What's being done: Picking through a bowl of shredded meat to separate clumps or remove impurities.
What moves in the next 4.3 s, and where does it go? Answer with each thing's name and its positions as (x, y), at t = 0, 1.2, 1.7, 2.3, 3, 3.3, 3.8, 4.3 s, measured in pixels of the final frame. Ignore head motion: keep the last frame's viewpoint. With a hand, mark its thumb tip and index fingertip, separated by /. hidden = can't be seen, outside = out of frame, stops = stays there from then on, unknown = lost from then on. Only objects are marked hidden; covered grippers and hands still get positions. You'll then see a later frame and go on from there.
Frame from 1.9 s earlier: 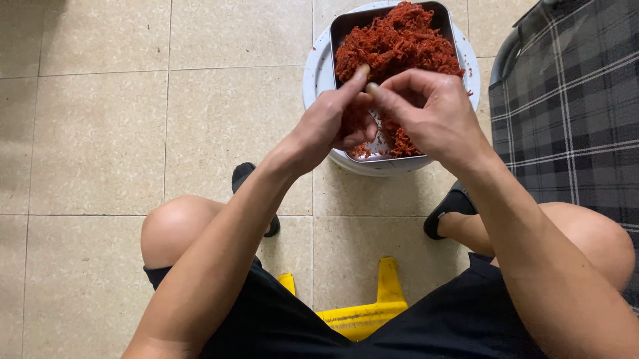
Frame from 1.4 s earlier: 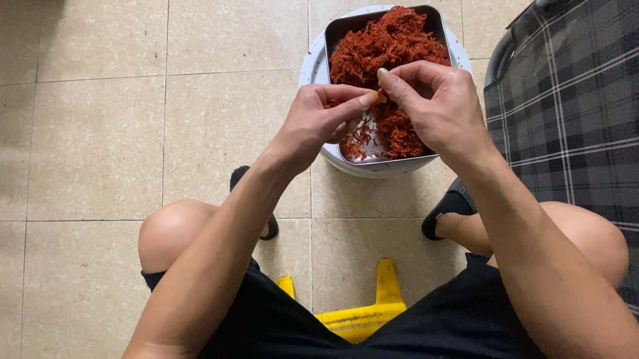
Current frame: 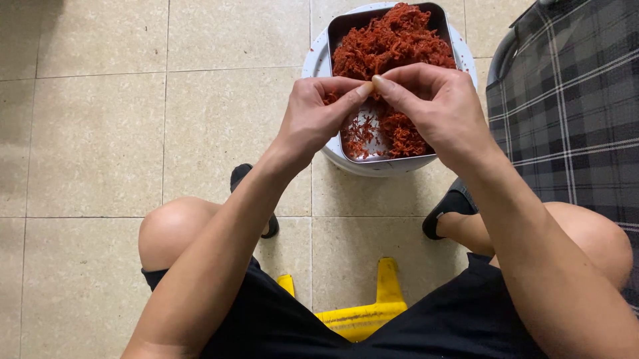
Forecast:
small clump of red shredded meat: (374, 92) (375, 87) (362, 88) (373, 95) (371, 92) (377, 96) (358, 120) (337, 120)
left hand: (364, 88)/(372, 87) (366, 92)/(369, 87) (355, 86)/(358, 85) (365, 94)/(374, 95) (362, 91)/(370, 93) (365, 98)/(373, 99) (353, 117)/(353, 118) (354, 84)/(364, 106)
right hand: (382, 87)/(378, 82) (387, 78)/(374, 90) (401, 73)/(397, 72) (378, 86)/(377, 87) (403, 65)/(396, 73) (389, 76)/(379, 76) (375, 114)/(369, 106) (371, 112)/(370, 102)

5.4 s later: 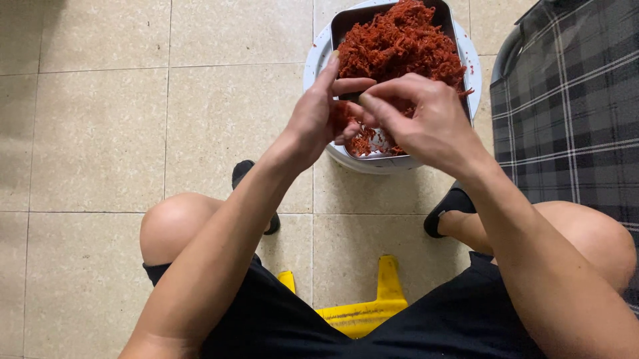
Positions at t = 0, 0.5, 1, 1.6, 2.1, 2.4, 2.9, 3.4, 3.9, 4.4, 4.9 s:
small clump of red shredded meat: (341, 116) (349, 111) (363, 98) (362, 99) (359, 81) (353, 76) (345, 81) (391, 98) (339, 103) (378, 99) (380, 98)
left hand: (330, 60)/(372, 85) (348, 66)/(376, 100) (361, 77)/(377, 93) (364, 77)/(372, 73) (348, 68)/(354, 68) (335, 65)/(339, 59) (332, 61)/(348, 60) (387, 113)/(392, 112) (350, 83)/(368, 84) (369, 98)/(377, 107) (368, 97)/(378, 99)
right hand: (367, 106)/(369, 97) (375, 93)/(375, 89) (380, 84)/(377, 80) (372, 87)/(383, 93) (398, 66)/(392, 73) (408, 62)/(399, 71) (418, 54)/(411, 63) (422, 50)/(414, 60) (388, 94)/(389, 90) (383, 84)/(382, 85) (384, 81)/(380, 87)

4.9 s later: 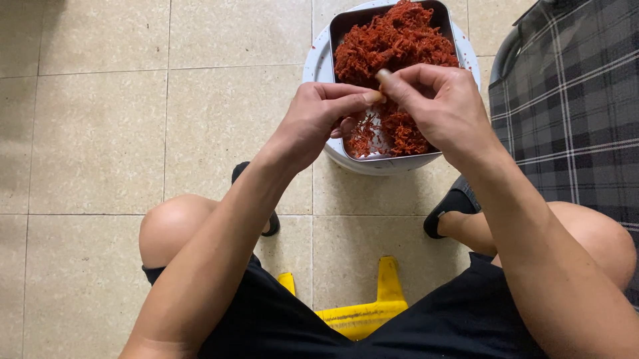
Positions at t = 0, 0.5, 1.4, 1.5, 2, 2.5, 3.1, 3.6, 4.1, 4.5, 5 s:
small clump of red shredded meat: (381, 98) (378, 94) (349, 121) (350, 116) (378, 92) (363, 80) (384, 88) (381, 82) (380, 87) (382, 91) (371, 79)
left hand: (369, 97)/(379, 99) (369, 93)/(377, 94) (365, 93)/(366, 112) (358, 77)/(374, 98) (365, 84)/(380, 85) (351, 76)/(364, 77) (372, 94)/(381, 90) (369, 89)/(378, 84) (366, 87)/(378, 89) (370, 93)/(377, 91) (356, 75)/(366, 71)
right hand: (385, 80)/(381, 86) (380, 86)/(379, 91) (381, 115)/(385, 108) (375, 109)/(376, 102) (388, 79)/(381, 86) (395, 71)/(394, 82) (388, 73)/(389, 86) (389, 73)/(379, 82) (390, 78)/(386, 80) (387, 77)/(381, 84) (383, 90)/(379, 84)

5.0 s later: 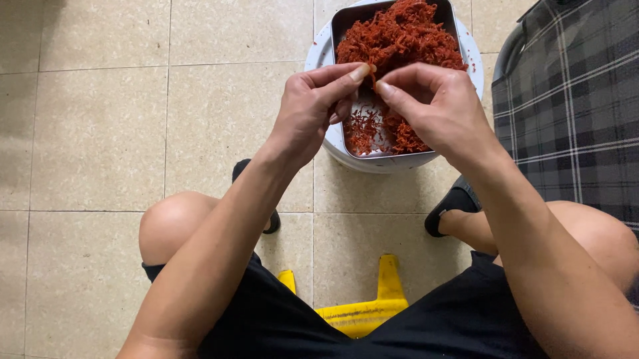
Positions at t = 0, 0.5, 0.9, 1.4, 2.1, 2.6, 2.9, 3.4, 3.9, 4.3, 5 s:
small clump of red shredded meat: (372, 77) (384, 86) (377, 80) (379, 79) (376, 80) (383, 79) (381, 81) (381, 88) (376, 87) (369, 77) (367, 88)
left hand: (357, 73)/(367, 69) (372, 89)/(378, 82) (364, 79)/(370, 78) (360, 75)/(373, 78) (368, 80)/(376, 81) (378, 83)/(387, 77) (379, 86)/(383, 76) (375, 91)/(380, 83) (369, 90)/(373, 82) (360, 81)/(363, 75) (361, 88)/(364, 81)
right hand: (384, 88)/(380, 82) (391, 71)/(390, 75) (396, 72)/(394, 66) (387, 78)/(383, 79) (385, 80)/(377, 87) (392, 73)/(381, 82) (386, 74)/(377, 86) (387, 74)/(379, 87) (381, 79)/(374, 86) (407, 60)/(400, 69) (405, 63)/(395, 75)

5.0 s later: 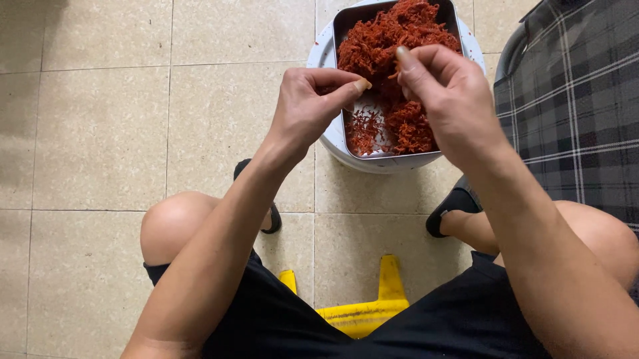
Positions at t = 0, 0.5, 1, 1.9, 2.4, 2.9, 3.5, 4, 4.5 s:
small clump of red shredded meat: (366, 86) (377, 88) (376, 86) (372, 118) (347, 116) (352, 104) (380, 90) (375, 82) (381, 88)
left hand: (361, 86)/(364, 79) (373, 90)/(376, 83) (372, 90)/(376, 83) (368, 115)/(358, 116) (353, 78)/(375, 107) (364, 75)/(374, 95) (367, 82)/(374, 91) (366, 85)/(377, 81) (369, 91)/(376, 85)
right hand: (405, 60)/(395, 73) (381, 79)/(377, 86) (382, 79)/(379, 82) (382, 116)/(380, 105) (378, 104)/(378, 97) (376, 90)/(383, 95) (388, 79)/(383, 85) (399, 70)/(392, 82) (389, 79)/(384, 92)

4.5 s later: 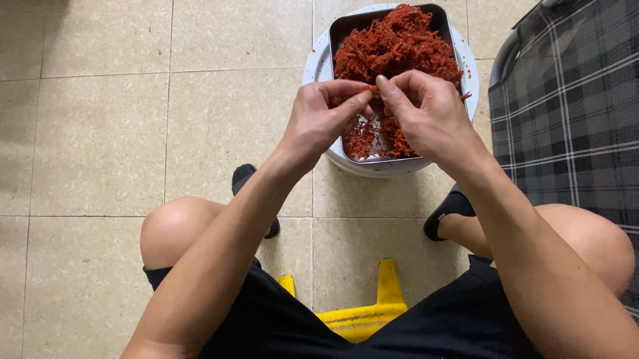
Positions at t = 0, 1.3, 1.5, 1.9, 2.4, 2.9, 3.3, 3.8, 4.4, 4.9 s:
small clump of red shredded meat: (375, 93) (380, 98) (375, 100) (367, 108) (379, 94) (371, 121) (366, 121) (366, 118) (355, 114) (380, 104)
left hand: (365, 96)/(372, 90) (372, 103)/(374, 100) (367, 103)/(370, 102) (366, 107)/(374, 102) (368, 105)/(368, 107) (365, 122)/(359, 120) (361, 125)/(360, 122) (372, 126)/(360, 121) (335, 63)/(381, 89) (365, 101)/(379, 96)
right hand: (383, 85)/(379, 97) (397, 69)/(398, 87) (397, 69)/(399, 82) (376, 94)/(372, 91) (393, 74)/(392, 81) (381, 105)/(379, 97) (376, 113)/(371, 106) (381, 105)/(378, 99) (362, 119)/(370, 109) (392, 94)/(390, 99)

